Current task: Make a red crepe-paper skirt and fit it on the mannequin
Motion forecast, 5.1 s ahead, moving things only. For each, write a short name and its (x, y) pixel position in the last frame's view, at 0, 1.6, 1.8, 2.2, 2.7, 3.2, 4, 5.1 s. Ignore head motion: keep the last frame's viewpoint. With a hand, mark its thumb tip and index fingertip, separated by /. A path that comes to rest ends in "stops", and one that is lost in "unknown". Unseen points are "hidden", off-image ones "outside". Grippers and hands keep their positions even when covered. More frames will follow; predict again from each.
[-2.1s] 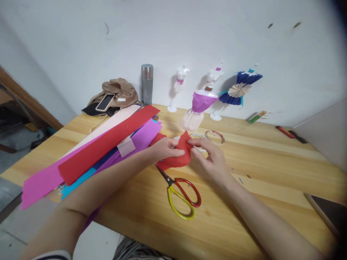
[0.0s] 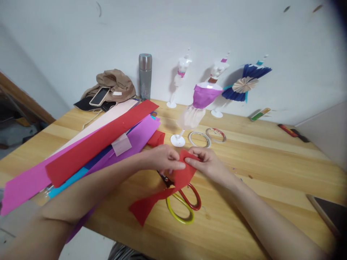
short red crepe-paper strip: (176, 181) (172, 194) stops
long purple crepe-paper strip: (111, 160) (111, 160) (111, 160) (112, 181) (114, 176) (115, 179) (114, 174) (125, 155)
left hand: (181, 164)/(174, 168) (153, 136)/(153, 141) (153, 136)/(154, 141) (149, 131)/(150, 134) (154, 138)/(148, 133) (147, 132)/(145, 134) (146, 124)/(143, 131) (131, 120)/(132, 122)
right hand: (183, 159)/(187, 163) (184, 151)/(181, 153) (184, 151)/(182, 156) stops

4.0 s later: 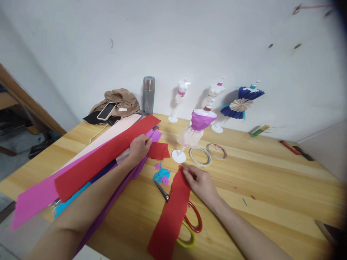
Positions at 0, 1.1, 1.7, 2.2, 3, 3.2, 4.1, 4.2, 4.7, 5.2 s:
short red crepe-paper strip: (172, 212) (172, 214) (166, 208) (182, 156) (185, 147) (190, 142) (201, 138) (200, 139) (197, 139) (194, 140)
long purple crepe-paper strip: (118, 191) (134, 173) stops
left hand: (149, 139)/(146, 146) (135, 135)/(136, 136) (161, 156)/(160, 158) (170, 155)/(168, 156) (172, 139)/(170, 139) (175, 135)/(172, 136) (170, 130)/(170, 130) (167, 129)/(166, 130) (167, 131)/(170, 130) (165, 133)/(166, 131)
right hand: (184, 170)/(184, 176) (184, 170)/(183, 175) (183, 173)/(185, 177) (203, 154)/(206, 160) (206, 150)/(207, 154) (210, 148)/(211, 141) (221, 141)/(225, 135) (223, 141)/(230, 137) (232, 142)/(234, 141) (225, 139)/(225, 140)

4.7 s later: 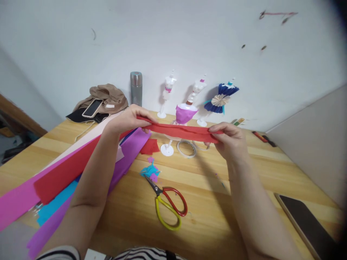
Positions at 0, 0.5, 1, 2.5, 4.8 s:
short red crepe-paper strip: (181, 132) (178, 133) (175, 134) (193, 153) (178, 129)
left hand: (153, 125)/(156, 124) (151, 127)/(152, 126) (148, 125)/(149, 127) (182, 137)/(183, 130) unknown
right hand: (210, 133)/(212, 132) (204, 131)/(205, 132) (203, 133)/(201, 133) (186, 144)/(188, 147) (193, 129)/(191, 131)

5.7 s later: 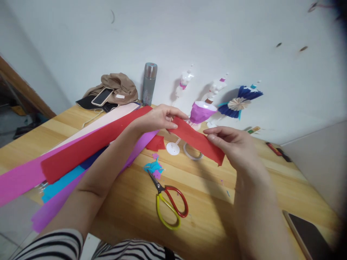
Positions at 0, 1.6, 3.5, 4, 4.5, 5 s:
short red crepe-paper strip: (195, 139) (192, 128) (192, 131) (192, 128) stops
right hand: (206, 135)/(205, 134) (208, 137)/(201, 128) (202, 128)/(200, 127) (204, 127)/(201, 129) stops

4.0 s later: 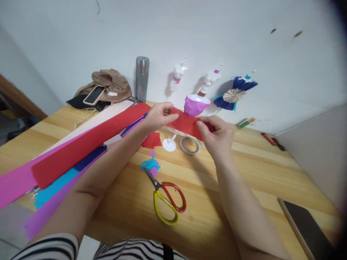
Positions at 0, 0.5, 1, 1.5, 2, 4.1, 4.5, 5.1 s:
short red crepe-paper strip: (187, 123) (186, 124) (185, 123) (185, 122) (187, 125) hidden hidden (108, 164)
long purple crepe-paper strip: (75, 181) (75, 181) (75, 181) (75, 181) (75, 181) (83, 189) (79, 180) (69, 163)

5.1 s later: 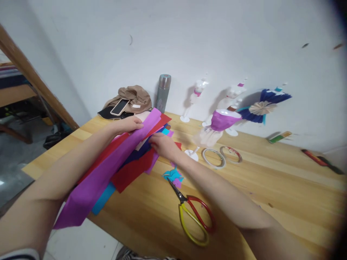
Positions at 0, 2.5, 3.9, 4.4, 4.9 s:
short red crepe-paper strip: (133, 171) (125, 161) hidden hidden hidden
long purple crepe-paper strip: (108, 168) (108, 177) (129, 215) stops
wide purple crepe-paper sheet: (152, 162) (155, 148) (189, 180) (247, 177) (267, 193)
turquoise crepe-paper strip: (104, 198) (104, 199) hidden hidden (93, 205)
navy crepe-paper strip: (138, 153) (127, 170) hidden hidden hidden
left hand: (146, 129)/(137, 128) (139, 140)/(135, 143) (169, 140)/(174, 145) unknown
right hand: (152, 146)/(146, 147) (163, 139)/(163, 140) (194, 153)/(197, 150) (238, 154)/(236, 156) (299, 141)/(298, 139)

